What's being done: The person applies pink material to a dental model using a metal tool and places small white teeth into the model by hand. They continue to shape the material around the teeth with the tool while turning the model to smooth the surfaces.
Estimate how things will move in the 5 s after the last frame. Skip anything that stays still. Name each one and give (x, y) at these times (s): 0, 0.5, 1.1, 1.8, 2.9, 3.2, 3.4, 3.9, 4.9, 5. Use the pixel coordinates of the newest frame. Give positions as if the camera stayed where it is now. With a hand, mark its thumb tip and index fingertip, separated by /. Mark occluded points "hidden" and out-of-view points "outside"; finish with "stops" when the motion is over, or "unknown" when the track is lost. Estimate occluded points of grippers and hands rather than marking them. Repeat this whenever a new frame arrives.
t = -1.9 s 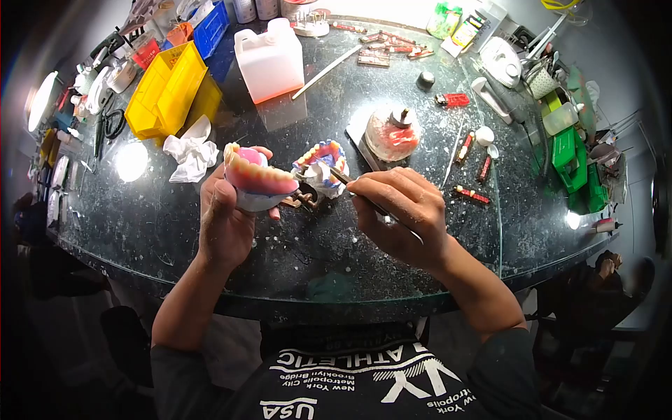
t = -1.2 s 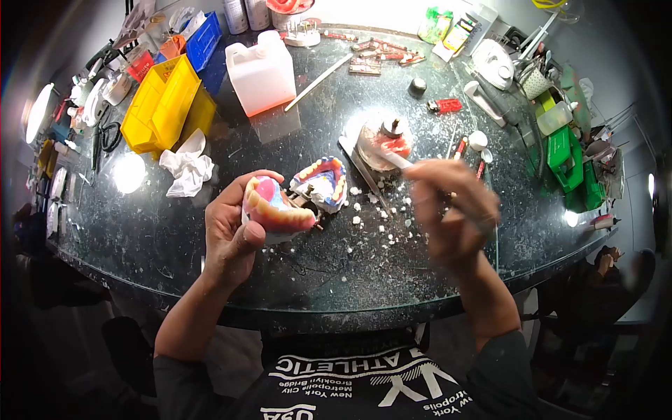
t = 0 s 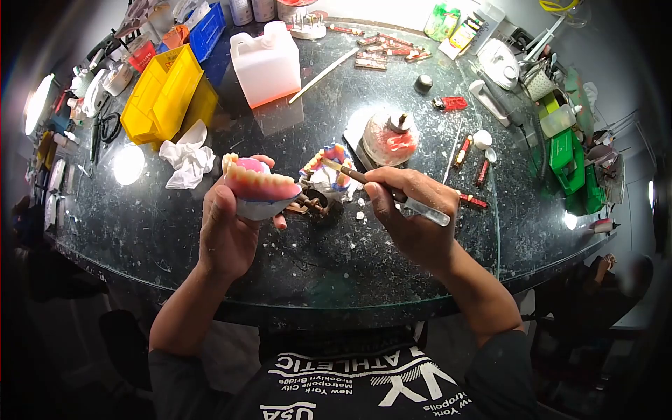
dental model on hinged metal articulator: (286, 191) (293, 195) (284, 186) (283, 190) (291, 200) (289, 199) (290, 200) (298, 201) (292, 200) (291, 200)
metal wax knife with brown handle: (386, 190) (370, 205) (465, 156) (390, 190) (380, 193) (378, 192) (378, 192) (379, 205) (379, 213) (378, 212)
left hand: (207, 188)/(263, 158) (226, 207)/(270, 161) (199, 184)/(251, 156) (204, 185)/(257, 154) (229, 206)/(274, 164) (227, 207)/(272, 162) (231, 211)/(274, 163) (247, 212)/(278, 160) (240, 196)/(273, 160) (240, 195)/(273, 159)
right hand: (373, 188)/(373, 176) (355, 204)/(359, 195) (464, 154)/(464, 147) (381, 190)/(380, 182) (368, 191)/(367, 180) (367, 192)/(367, 180) (363, 193)/(365, 179) (357, 206)/(362, 189) stops

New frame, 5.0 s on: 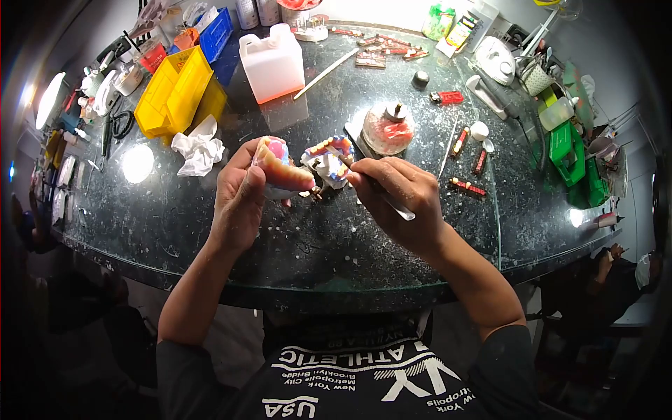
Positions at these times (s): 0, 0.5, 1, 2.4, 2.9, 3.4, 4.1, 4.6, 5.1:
dental model on hinged metal articulator: (294, 176) (295, 176) (289, 176) (311, 133) (311, 138) (313, 137) (314, 137) (314, 139) (292, 139)
metal wax knife with brown handle: (375, 189) (378, 179) (438, 174) (433, 142) stops
left hand: (248, 167)/(278, 143) (247, 164)/(279, 142) (231, 154)/(273, 139) (311, 75)/(339, 94) (316, 79)/(338, 103) (308, 69)/(337, 103) (313, 71)/(339, 106) (312, 71)/(338, 106) (286, 69)/(320, 105)
right hand: (356, 180)/(360, 171) (357, 172)/(360, 164) (418, 153)/(410, 156) (349, 216)/(333, 188) (311, 214)/(298, 201) (310, 211)/(302, 203) (308, 209)/(300, 201) (307, 209)/(299, 202) (311, 190)/(303, 172)

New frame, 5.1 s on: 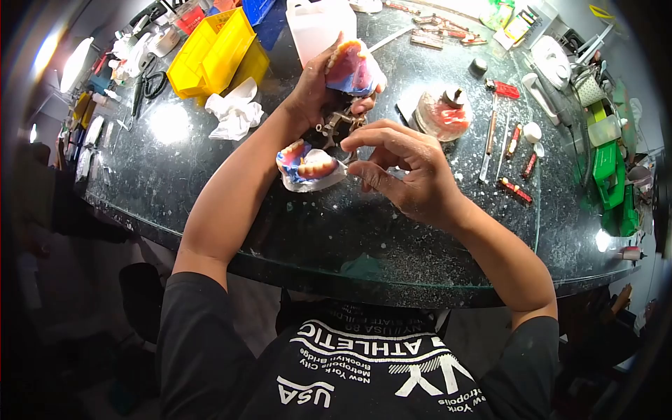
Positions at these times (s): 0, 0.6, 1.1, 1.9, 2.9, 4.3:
dental model on hinged metal articulator: (339, 110) (355, 109) (357, 110) (359, 109) (345, 103) (414, 23)
left hand: (339, 34)/(374, 77) (357, 35)/(391, 75) (358, 36)/(393, 75) (358, 34)/(395, 73) (349, 33)/(382, 72) outside/(449, 3)
right hand: (357, 169)/(350, 148) (332, 182)/(329, 170) (329, 180)/(327, 171) (330, 178)/(328, 172) (352, 157)/(346, 134) (525, 140)/(532, 145)

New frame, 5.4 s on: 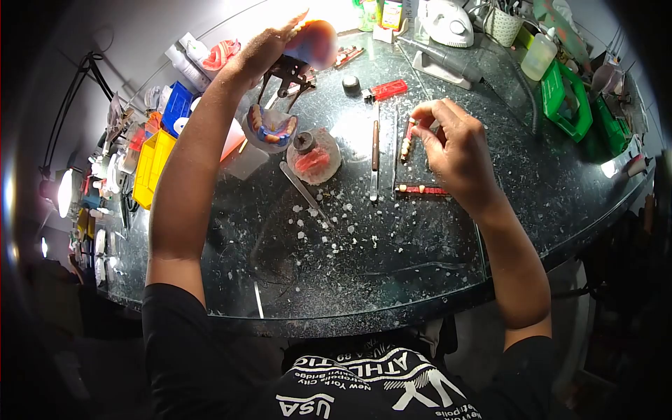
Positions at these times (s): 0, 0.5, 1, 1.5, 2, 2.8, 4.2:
dental model on hinged metal articulator: (294, 71) (294, 71) (244, 82) (244, 196) (253, 194) (259, 192) (234, 166)
left hand: (294, 25)/(306, 25) (299, 25)/(312, 21) (215, 33)/(249, 39) (214, 139)/(251, 156) (227, 140)/(256, 148) (232, 139)/(261, 150) (203, 115)/(235, 121)
right hand: (418, 128)/(422, 126) (418, 124)/(431, 132) (414, 130)/(421, 129) (265, 269)/(248, 247) (244, 262)/(233, 251) (241, 261)/(237, 254) (340, 126)/(344, 122)

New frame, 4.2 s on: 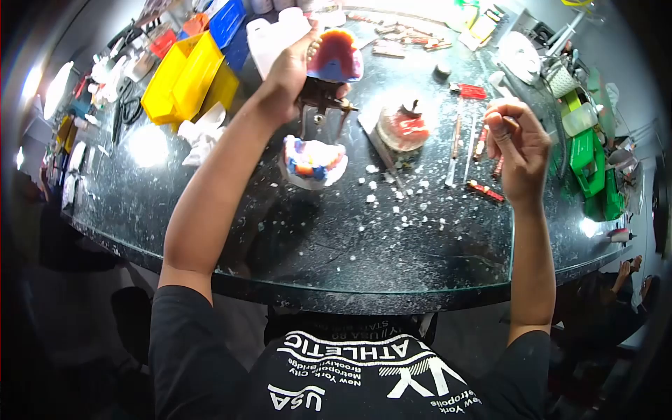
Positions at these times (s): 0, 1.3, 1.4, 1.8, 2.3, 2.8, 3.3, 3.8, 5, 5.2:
dental model on hinged metal articulator: (324, 97) (411, 35) (413, 36) (315, 69) (311, 96) (320, 102) (324, 96) (327, 98) stops
metal wax knife with brown handle: (456, 140) (456, 140) (456, 140) (456, 140) (489, 118) (469, 127) (491, 110) (483, 117) (469, 130) (465, 130)
left hand: (314, 24)/(351, 50) (431, 2)/outside (440, 1)/(434, 1) (295, 9)/(341, 40) (297, 33)/(340, 65) (308, 37)/(343, 61) (308, 41)/(342, 53) (314, 45)/(341, 50) stops
right hand: (492, 116)/(488, 112) (492, 151)/(490, 149) (484, 154)/(484, 151) (452, 143)/(457, 135) (481, 124)/(475, 100) (458, 134)/(459, 125) (504, 116)/(491, 103) (501, 123)/(489, 109) (487, 128)/(475, 123) (483, 128)/(472, 123)

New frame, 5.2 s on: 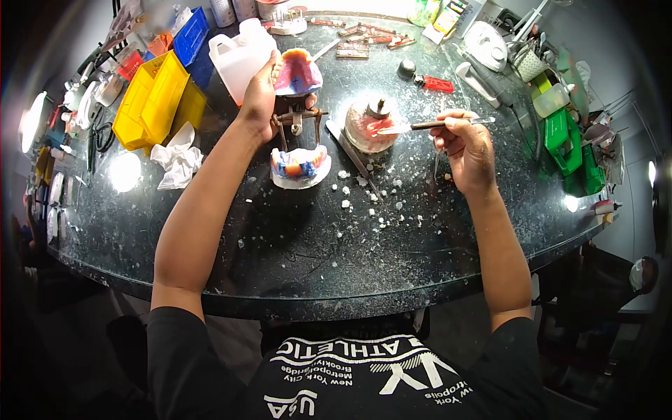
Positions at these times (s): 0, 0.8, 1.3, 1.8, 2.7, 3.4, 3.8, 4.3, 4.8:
metal wax knife with brown handle: (434, 125) (433, 125) (454, 106) (460, 107) (402, 136) (394, 141) (399, 141) (458, 110) (447, 124)
left hand: (278, 53)/(305, 62) (277, 46)/(309, 62) (324, 19)/(321, 65) (333, 37)/(311, 82) (337, 40)/(312, 84) (334, 41)/(310, 84) (331, 37)/(309, 85) (285, 31)/(289, 65) (273, 35)/(305, 57)
right hand: (452, 121)/(440, 117) (454, 122)/(442, 116) (467, 105)/(458, 98) (465, 108)/(457, 98) (395, 135)/(387, 130) (382, 144)/(379, 137) (392, 142)/(384, 136) (468, 112)/(461, 103) (465, 119)/(453, 115)

